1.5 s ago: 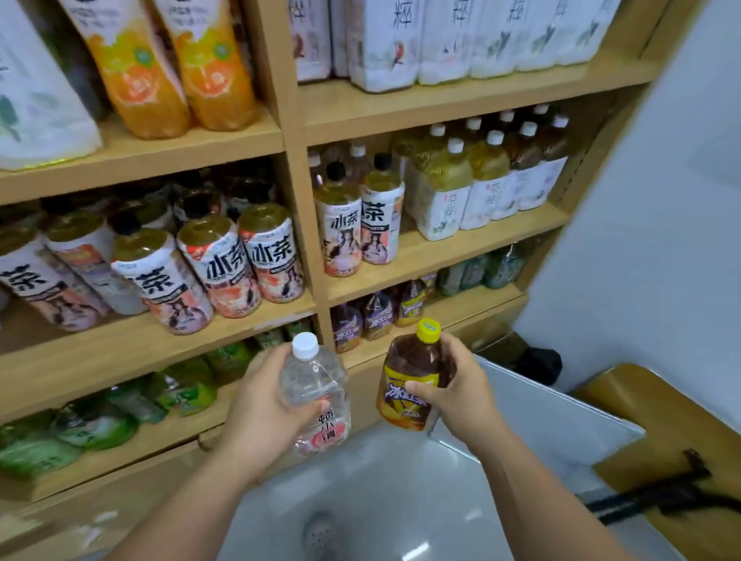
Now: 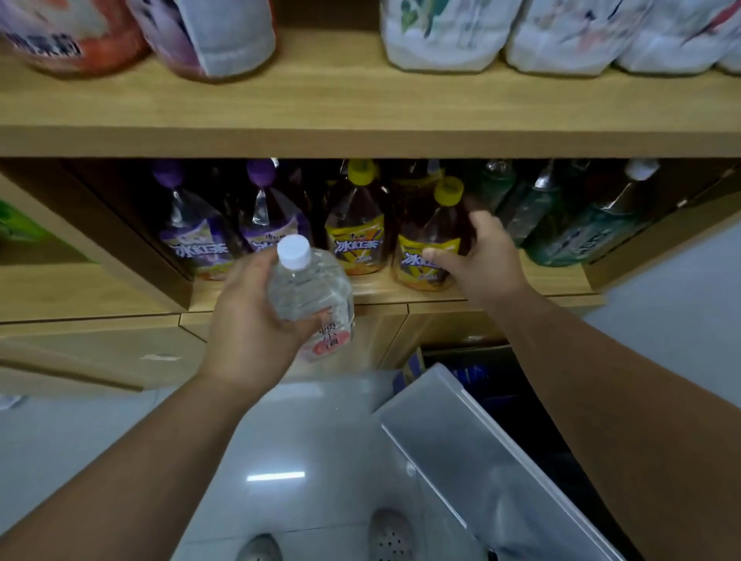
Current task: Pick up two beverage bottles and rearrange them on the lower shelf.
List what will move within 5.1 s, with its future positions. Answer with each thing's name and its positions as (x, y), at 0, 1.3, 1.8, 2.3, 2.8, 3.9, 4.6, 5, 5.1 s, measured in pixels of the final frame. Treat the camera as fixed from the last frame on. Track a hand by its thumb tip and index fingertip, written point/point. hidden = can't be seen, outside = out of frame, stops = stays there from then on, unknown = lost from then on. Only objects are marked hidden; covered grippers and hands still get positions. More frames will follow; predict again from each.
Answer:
yellow-capped iced tea bottle: (431, 237) (409, 235) (409, 235) (409, 235) (409, 235) (409, 235) (409, 235) hidden hidden
clear bottle with pink label: (310, 298) (233, 311) outside hidden outside outside stops
black-capped iced tea bottle, purple-tinted label: (208, 35) (208, 35) (290, 74) (362, 121) (407, 154) (393, 148) (373, 143) (348, 157) (317, 156)
black-capped iced tea bottle, orange-tinted label: (70, 32) (70, 32) (70, 32) (70, 32) (70, 32) (171, 68) (180, 134) (71, 205) (21, 216)
left hand: (319, 318)/(292, 251) (255, 348)/(184, 216) unknown
right hand: (427, 253)/(453, 215) (359, 231)/(383, 187) outside outside outside outside outside unknown

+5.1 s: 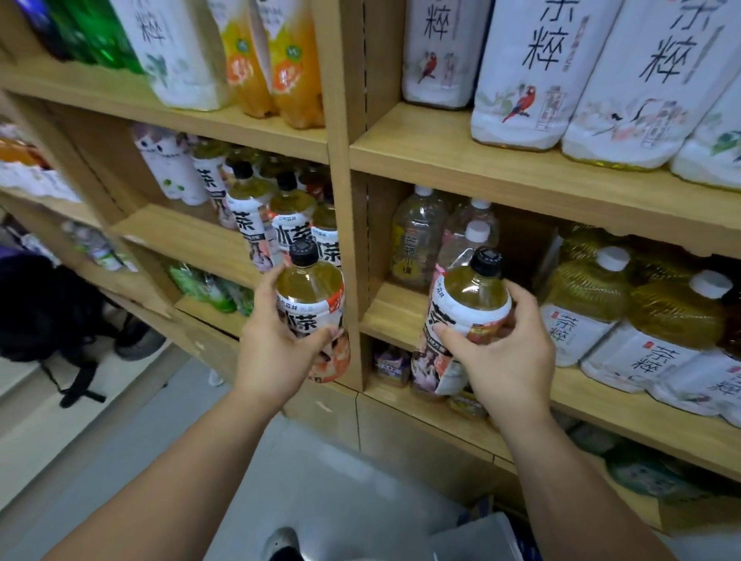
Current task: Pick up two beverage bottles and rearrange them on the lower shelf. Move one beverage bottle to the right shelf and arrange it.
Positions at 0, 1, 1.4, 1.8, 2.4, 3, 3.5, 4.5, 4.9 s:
black-capped iced tea bottle, purple-tinted label: (463, 324) (196, 239) (190, 216) (191, 211) (207, 214) (217, 216) (224, 212) (225, 219) (225, 219)
black-capped iced tea bottle, orange-tinted label: (313, 312) (127, 213) (119, 206) (144, 195) (155, 194) (166, 195) (179, 194) (70, 147) (70, 147)
large white-labelled green tea bottle: (171, 46) (171, 46) (171, 46) (171, 46) (171, 46) (171, 46) (171, 46) (171, 46) outside
left hand: (334, 330)/(285, 265) (137, 230)/(110, 174) (132, 220)/(110, 171) (152, 213)/(141, 169) (155, 219)/(156, 176) (171, 218)/(176, 184) (184, 219)/(184, 193) (76, 111)/(89, 85) (134, 37)/outside
right hand: (435, 331)/(496, 281) (151, 237)/(205, 196) (152, 213)/(198, 174) (171, 216)/(182, 184) (169, 218)/(212, 202) (189, 219)/(220, 210) (201, 215)/(228, 203) (137, 104)/(152, 114) (152, 28)/(200, 6)

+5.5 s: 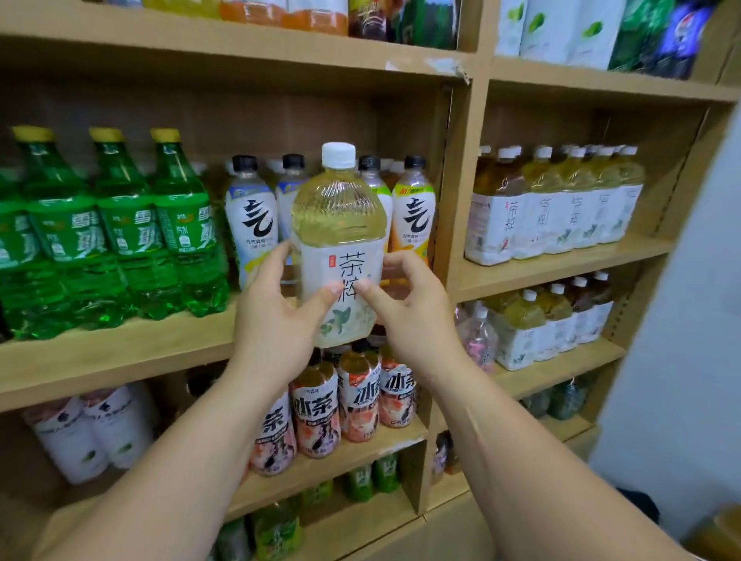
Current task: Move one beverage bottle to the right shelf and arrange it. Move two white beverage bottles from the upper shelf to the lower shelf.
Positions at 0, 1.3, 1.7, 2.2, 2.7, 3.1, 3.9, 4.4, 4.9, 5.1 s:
large white-labelled green tea bottle: (339, 246) (674, 201) (682, 198) (678, 199) (658, 196) (649, 193) (699, 141) stops
white electrolyte water bottle: (551, 29) (551, 29) (551, 29) (551, 29) (551, 29) (551, 29) (551, 29) (551, 29) outside outside
white electrolyte water bottle: (595, 32) (595, 32) (595, 32) (595, 32) (595, 32) (595, 32) (595, 32) (595, 32) outside outside
left hand: (340, 278)/(300, 231) (674, 215)/(648, 193) (675, 211)/(659, 192) (676, 213)/(661, 201) (621, 233)/(618, 213) (617, 234)/(613, 212) (620, 189)/(606, 167) (597, 36)/outside (574, 22)/(540, 9) (608, 15)/outside
right hand: (361, 277)/(368, 265) (682, 220)/(691, 216) (688, 215)/(696, 211) (684, 213)/(688, 208) (651, 232)/(656, 203) (636, 234)/(644, 198) (655, 157)/(652, 139) (632, 9)/outside (604, 18)/(599, 6) (622, 15)/(609, 1)

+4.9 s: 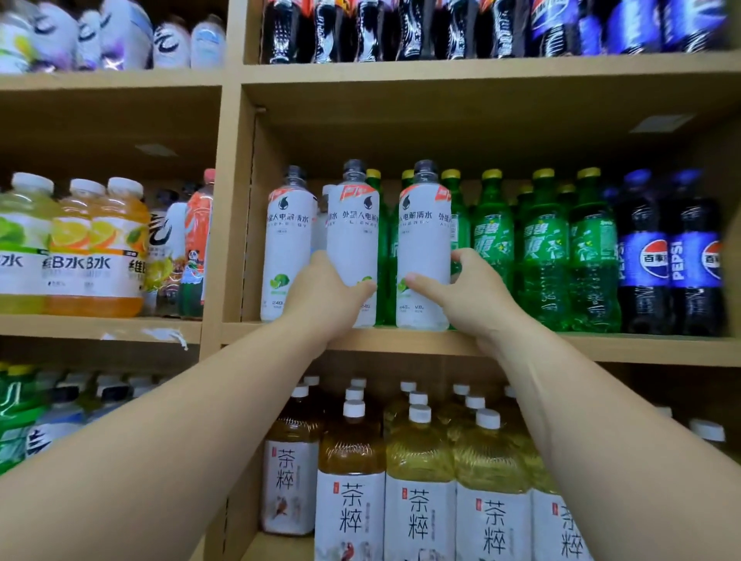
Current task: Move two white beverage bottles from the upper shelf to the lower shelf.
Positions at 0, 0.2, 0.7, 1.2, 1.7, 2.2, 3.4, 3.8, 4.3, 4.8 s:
white electrolyte water bottle: (353, 243) (360, 235) (176, 259) outside outside outside outside outside outside outside
white electrolyte water bottle: (424, 245) (428, 243) (325, 288) outside outside outside outside outside outside outside
left hand: (373, 277)/(339, 268) (379, 274)/(349, 256) (207, 340)/(176, 270) outside outside outside outside outside outside outside
right hand: (405, 272)/(441, 253) (414, 271)/(435, 252) (301, 340)/(324, 299) outside outside outside outside outside outside outside

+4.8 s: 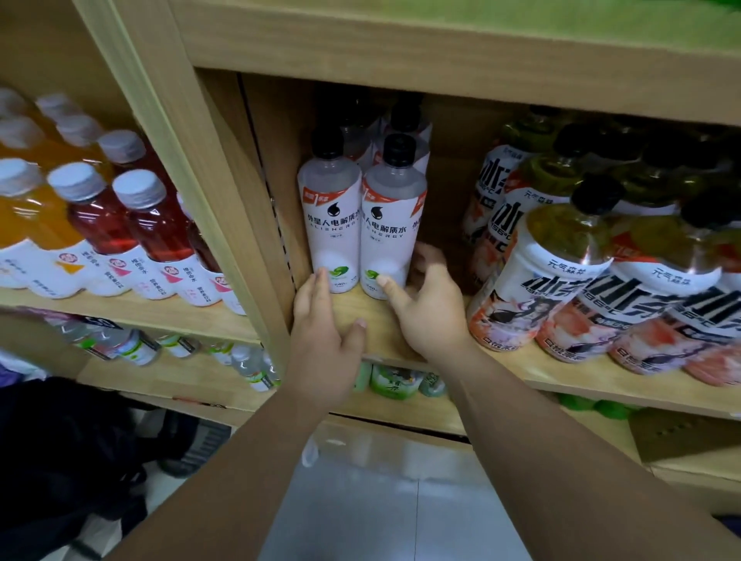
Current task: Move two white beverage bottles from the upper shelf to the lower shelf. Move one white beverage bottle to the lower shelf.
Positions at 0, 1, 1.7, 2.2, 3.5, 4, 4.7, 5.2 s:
left hand: (357, 320)/(319, 269) outside unknown

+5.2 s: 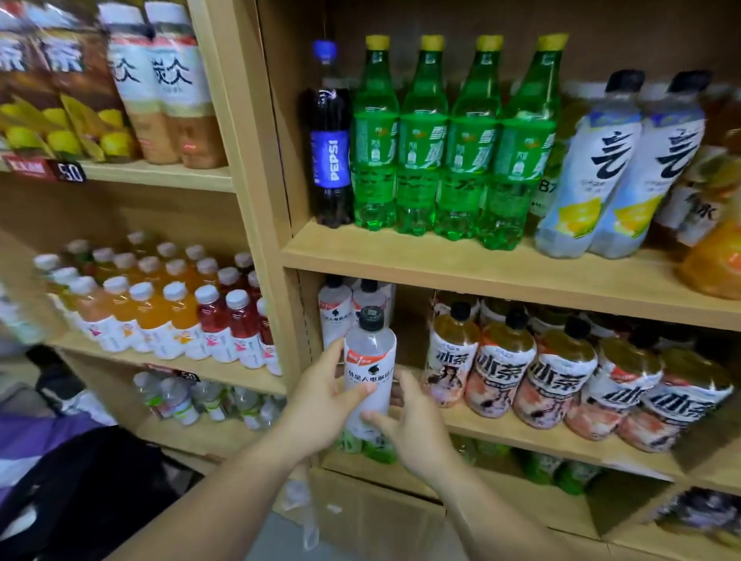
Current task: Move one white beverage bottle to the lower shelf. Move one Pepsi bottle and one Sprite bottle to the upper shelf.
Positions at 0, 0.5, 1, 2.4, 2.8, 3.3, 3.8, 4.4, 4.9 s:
white electrolyte water bottle: (368, 372) (338, 347) (327, 338) (303, 323) (303, 323) (303, 323) (303, 323) (303, 323) hidden
Pepsi bottle: (331, 136) (331, 136) (331, 136) (331, 136) (333, 143) (322, 154) (345, 157) (384, 173) outside
green Sprite bottle: (375, 136) (375, 136) (375, 136) (375, 136) (375, 136) (374, 152) (404, 159) (465, 185) outside
left hand: (366, 383)/(363, 340) (327, 366)/(330, 333) (288, 335)/(270, 335) (349, 160)/(305, 120) (344, 177)/(309, 148) (338, 193)/(301, 147) (342, 199)/(324, 147) (389, 232)/(382, 183) outside
right hand: (362, 415)/(379, 375) (339, 383)/(354, 355) (323, 371)/(341, 351) (357, 117)/(407, 76) (352, 133)/(402, 92) (354, 162)/(399, 105) (385, 148)/(436, 87) (423, 211)/(495, 164) outside

